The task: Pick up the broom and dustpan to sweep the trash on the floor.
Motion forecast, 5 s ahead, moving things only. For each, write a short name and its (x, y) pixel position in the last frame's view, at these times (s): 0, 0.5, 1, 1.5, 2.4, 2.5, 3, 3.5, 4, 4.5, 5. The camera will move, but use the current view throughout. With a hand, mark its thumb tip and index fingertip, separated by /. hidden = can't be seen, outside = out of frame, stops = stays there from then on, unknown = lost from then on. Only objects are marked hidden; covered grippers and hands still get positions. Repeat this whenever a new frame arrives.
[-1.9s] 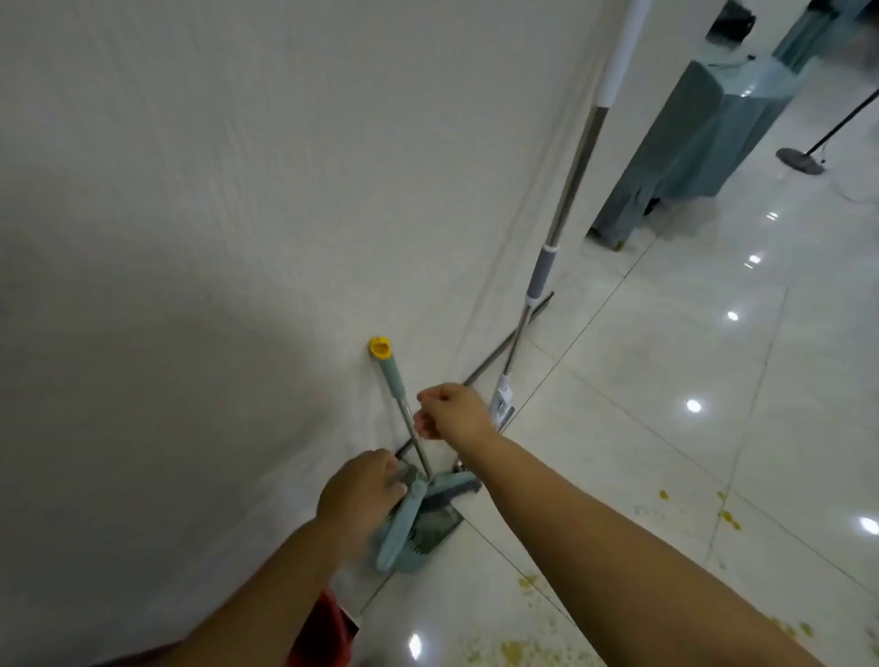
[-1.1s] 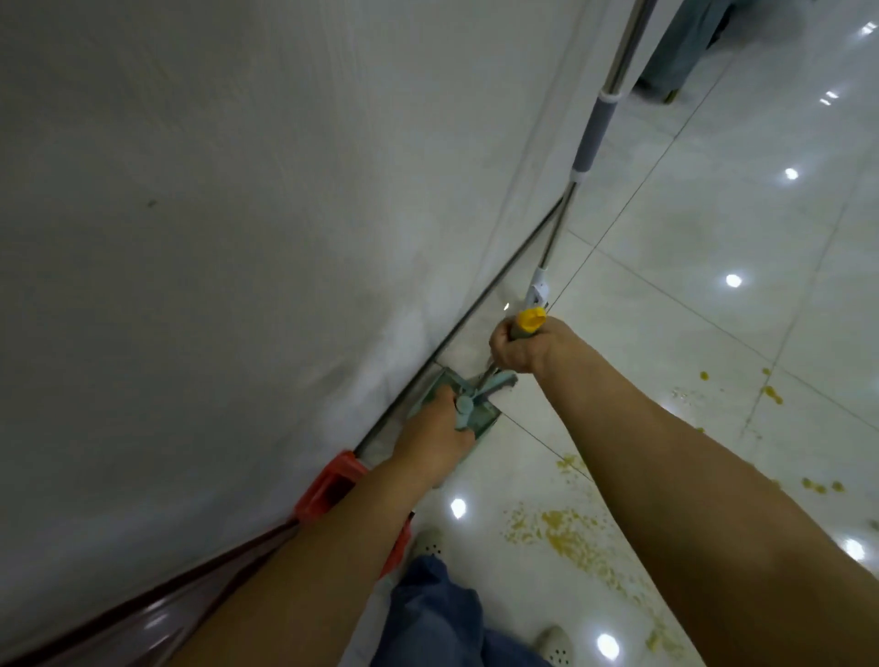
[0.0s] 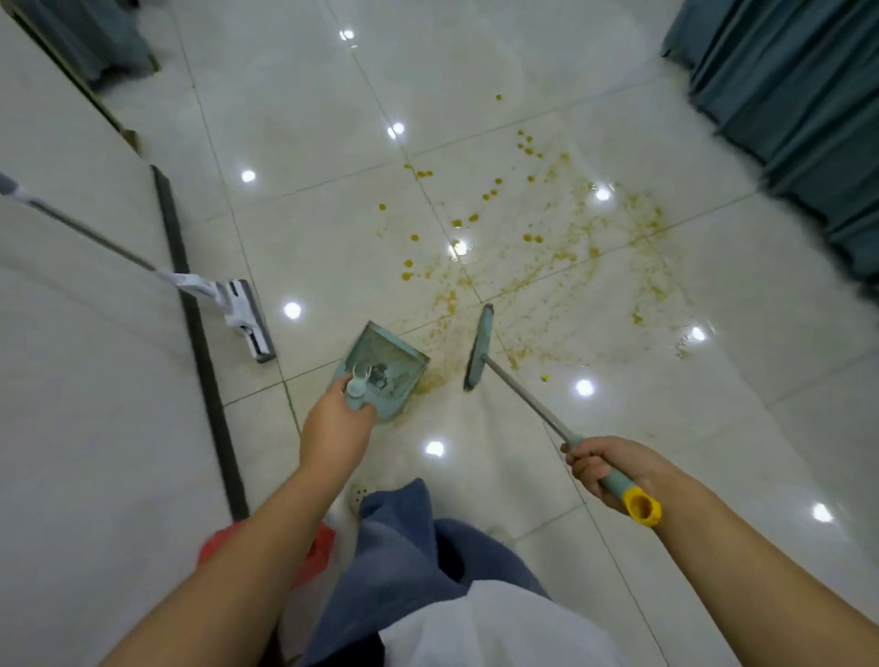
green broom with yellow-tipped handle: (538, 406) (654, 479) (682, 502) (679, 561) outside outside outside outside outside outside outside
green long-handled dustpan: (380, 371) (563, 406) (579, 401) (616, 407) (749, 646) outside outside outside outside outside outside
small purple stick: hidden hidden (647, 592) (647, 592) outside outside (656, 561) (627, 502) stops
left hand: (366, 401)/(366, 388) (497, 445)/(492, 430) (522, 431)/(516, 417) (551, 419)/(543, 404) (666, 662)/(643, 637) outside outside outside outside outside outside
right hand: (568, 458)/(569, 450) (678, 525)/(687, 522) (709, 538)/(717, 536) (706, 617)/(713, 620) outside outside outside outside outside outside outside

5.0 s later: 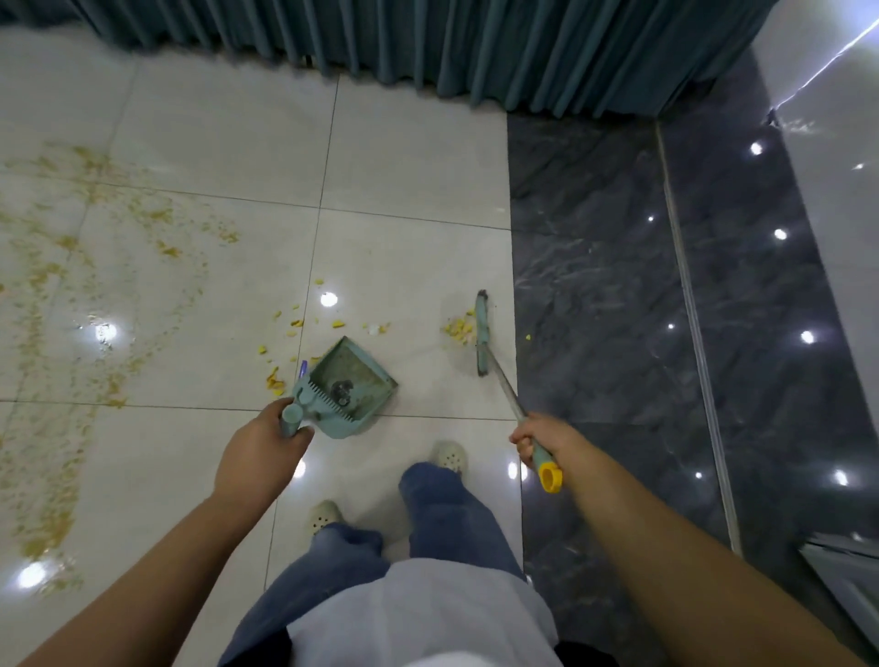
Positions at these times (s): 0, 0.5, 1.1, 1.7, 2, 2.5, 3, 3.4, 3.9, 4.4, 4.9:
green broom with yellow-tipped handle: (508, 391) (611, 352) (477, 322) (442, 318) (386, 329) (306, 335) (388, 204) (355, 188) (296, 203) (270, 239) (225, 230)
green long-handled dustpan: (345, 389) (454, 318) (372, 337) (279, 351) (226, 371) (164, 384) (203, 271) (210, 231) (184, 254) (156, 322) (133, 378)
pile of yellow scraps: (460, 329) (460, 329) (435, 314) (327, 333) (327, 333) (274, 343) (308, 359) stops
left hand: (303, 424)/(297, 402) (411, 369)/(394, 350) (344, 393)/(323, 379) (240, 412)/(228, 394) (186, 442)/(176, 421) (140, 444)/(136, 428) (176, 327)/(159, 318) (196, 287)/(175, 283) (180, 309)/(163, 314) (167, 372)/(147, 379) (140, 436)/(123, 440)
right hand: (514, 444)/(523, 430) (619, 369)/(622, 365) (479, 358)/(476, 355) (455, 348)/(453, 344) (393, 341)/(393, 342) (334, 352)/(334, 352) (395, 220)/(398, 227) (364, 211)/(364, 213) (335, 219)/(329, 214) (304, 246)/(306, 250) (268, 231)/(259, 236)

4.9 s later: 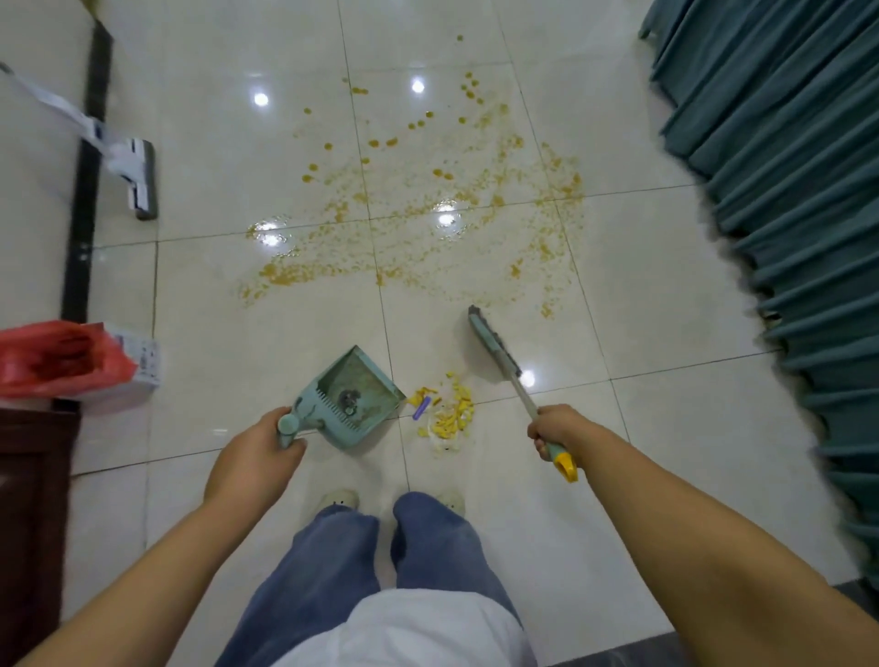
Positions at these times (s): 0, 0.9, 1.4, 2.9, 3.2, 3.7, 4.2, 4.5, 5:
green broom with yellow-tipped handle: (523, 395) (455, 505) (390, 503) (361, 425) (308, 469) (356, 468) (332, 512) (352, 523) (346, 560)
green long-handled dustpan: (350, 399) (255, 421) (243, 446) (231, 440) (227, 444) (230, 483) (214, 508) (226, 518) (212, 555)
pile of yellow scraps: (448, 413) (448, 413) (339, 440) (273, 415) (237, 428) (223, 476) (208, 504) (217, 517) (206, 552)
small purple stick: (420, 407) (420, 407) (331, 430) (243, 397) (229, 408) hidden hidden hidden (195, 522)
clear plastic container: (445, 429) (445, 429) (334, 456) (242, 434) (237, 441) hidden hidden hidden hidden
left hand: (294, 436)/(294, 414) (199, 446)/(216, 423) (196, 449)/(215, 427) (173, 449)/(188, 433) (165, 451)/(182, 432) (163, 502)/(179, 479) (148, 518)/(161, 504) (150, 535)/(164, 515) (130, 572)/(143, 551)
right hand: (537, 438)/(530, 427) (452, 563)/(459, 548) (398, 561)/(398, 561) (358, 470)/(367, 463) (323, 513)/(327, 509) (380, 521)/(390, 485) (364, 547)/(369, 534) (396, 578)/(399, 543) (372, 609)/(379, 583)

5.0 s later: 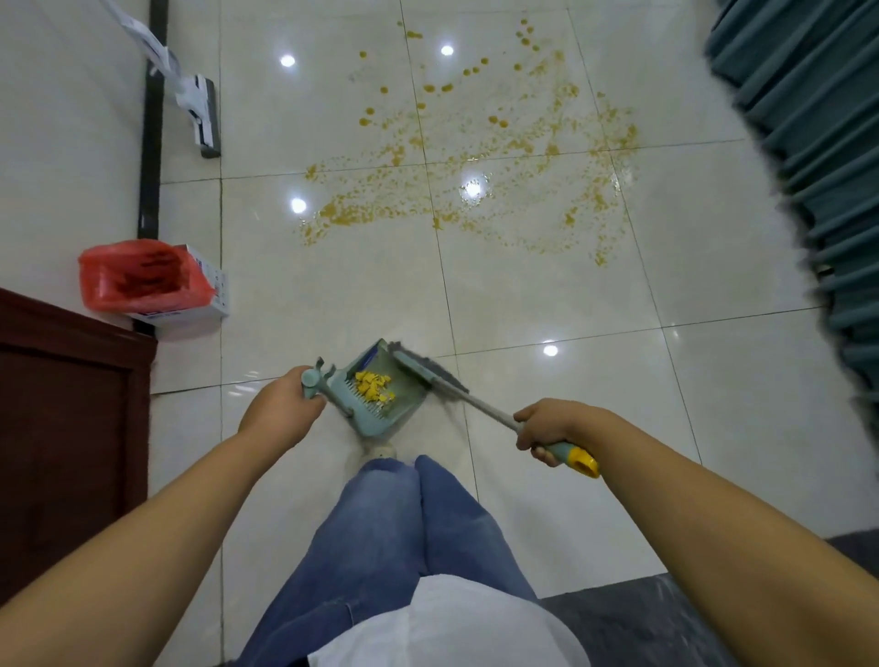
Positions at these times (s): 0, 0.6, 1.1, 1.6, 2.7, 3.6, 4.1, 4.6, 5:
green broom with yellow-tipped handle: (488, 408) (490, 414) (378, 473) (385, 483) (263, 457) (379, 275) (380, 170) (304, 90) (269, 46)
green long-handled dustpan: (378, 391) (335, 413) (270, 446) (186, 482) (106, 482) (234, 310) (268, 210) (219, 159) (221, 120)
pile of yellow scraps: (372, 388) (323, 413) (247, 448) (156, 487) (62, 491) (216, 302) (255, 196) (198, 131) (200, 84)
small purple stick: (363, 362) (326, 378) (255, 414) (184, 442) (85, 450) (204, 289) (234, 199) (184, 154) (186, 120)
left hand: (316, 394)/(319, 382) (267, 426)/(276, 405) (206, 451)/(218, 431) (104, 493)/(123, 477) (29, 520)/(47, 489) (171, 345)/(176, 340) (221, 259)/(222, 259) (213, 182)/(205, 186) (217, 153)/(214, 149)
right hand: (521, 443)/(516, 432) (519, 459)/(516, 439) (413, 525)/(416, 493) (390, 529)/(396, 528) (279, 493)/(296, 476) (424, 309)/(418, 309) (428, 179)/(422, 187) (350, 85)/(345, 97) (312, 38)/(310, 40)

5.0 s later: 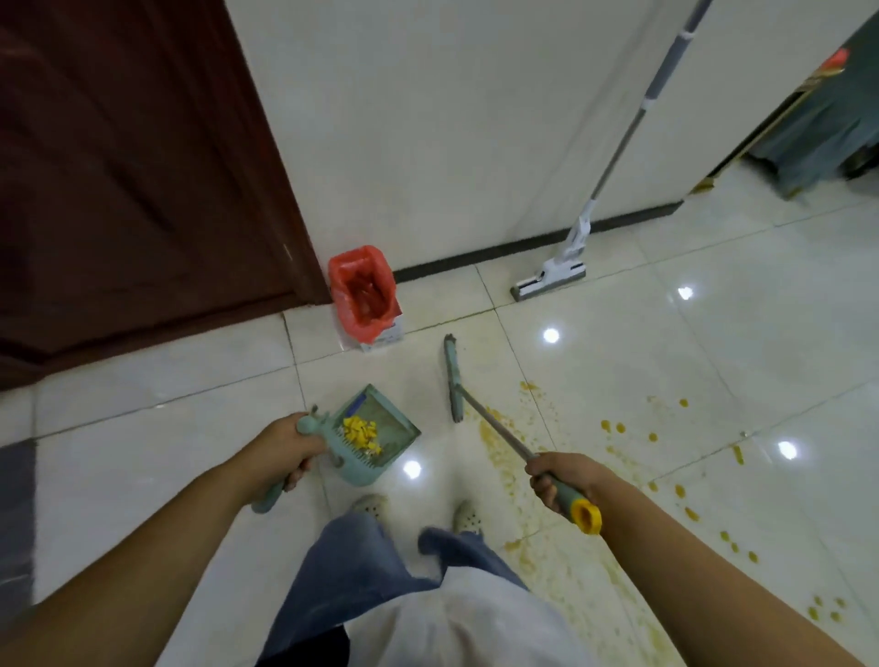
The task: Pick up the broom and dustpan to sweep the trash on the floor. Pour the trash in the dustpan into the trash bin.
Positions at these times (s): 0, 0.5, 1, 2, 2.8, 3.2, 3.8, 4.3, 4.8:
green broom with yellow-tipped handle: (501, 429) (543, 391) (550, 372) (531, 317) (524, 348) (527, 350) (520, 359) (521, 364) (521, 369)
green long-handled dustpan: (367, 435) (386, 429) (367, 328) (377, 303) (396, 286) (398, 287) (394, 292) (383, 304) (332, 355)
pile of yellow scraps: (361, 435) (383, 436) (360, 329) (384, 320) (410, 313) (411, 324) (372, 317) stops
small purple stick: (354, 404) (356, 412) (341, 305) hidden hidden hidden hidden hidden hidden
clear plastic container: hidden hidden hidden hidden hidden (421, 299) (427, 320) (426, 333) (358, 294)
left hand: (322, 447)/(321, 447) (290, 463)/(336, 520) (429, 387)/(395, 370) (498, 434)/(458, 402) (492, 479)/(467, 431) (472, 488)/(453, 438) (482, 505)/(460, 448) (476, 497)/(448, 451) (451, 499)/(411, 467)
right hand: (527, 476)/(524, 474) (581, 418)/(586, 417) (592, 403)/(596, 403) (567, 340)/(581, 340) (549, 381)/(557, 379) (552, 381)/(563, 377) (546, 387)/(553, 384) (549, 384)/(556, 382) (537, 387)/(547, 386)

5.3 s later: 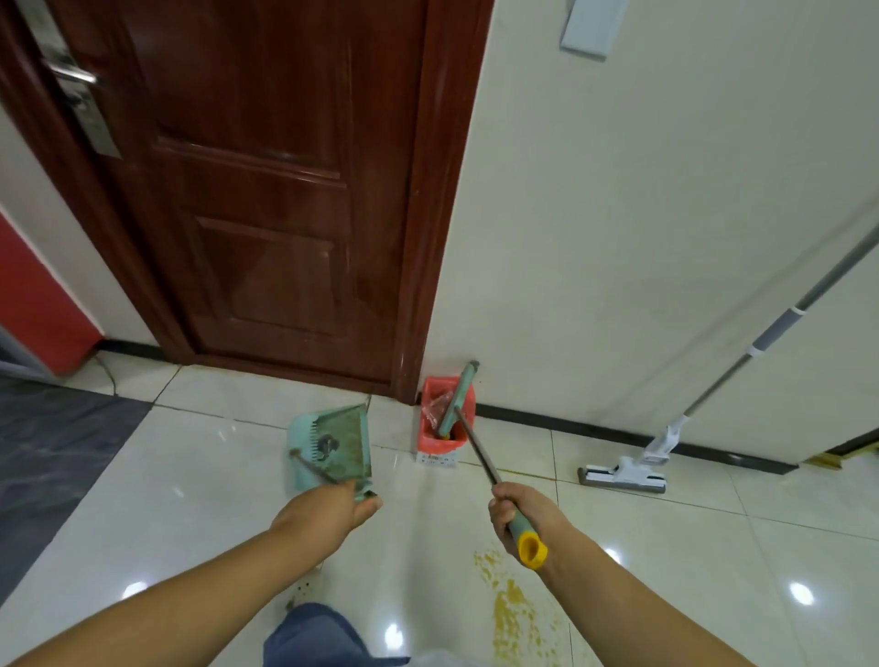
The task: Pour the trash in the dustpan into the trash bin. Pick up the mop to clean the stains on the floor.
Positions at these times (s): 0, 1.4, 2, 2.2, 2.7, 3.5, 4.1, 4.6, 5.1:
green broom with yellow-tipped handle: (482, 457) (276, 320) (275, 338) (305, 357) (315, 321) (325, 306) hidden hidden hidden
green long-handled dustpan: (331, 447) (290, 418) (277, 392) (293, 390) (300, 355) (347, 358) hidden hidden hidden
white and grey sponge mop: (776, 330) (776, 330) (776, 330) (776, 330) (776, 330) (776, 330) (776, 330) (776, 330) (811, 339)
left hand: (379, 490)/(364, 476) (263, 409)/(279, 400) (298, 409)/(303, 404) (297, 390)/(312, 381) (322, 352)/(326, 346) (404, 347)/(412, 344) (627, 357)/(633, 355) (822, 291)/(815, 283) (874, 302)/(860, 305)
right hand: (490, 496)/(496, 496) (314, 327)/(298, 335) (279, 308)/(271, 323) (341, 307)/(327, 318) (405, 382)/(397, 386) (526, 447)/(524, 457) (747, 463)/(739, 471) (868, 419)/(859, 425) outside

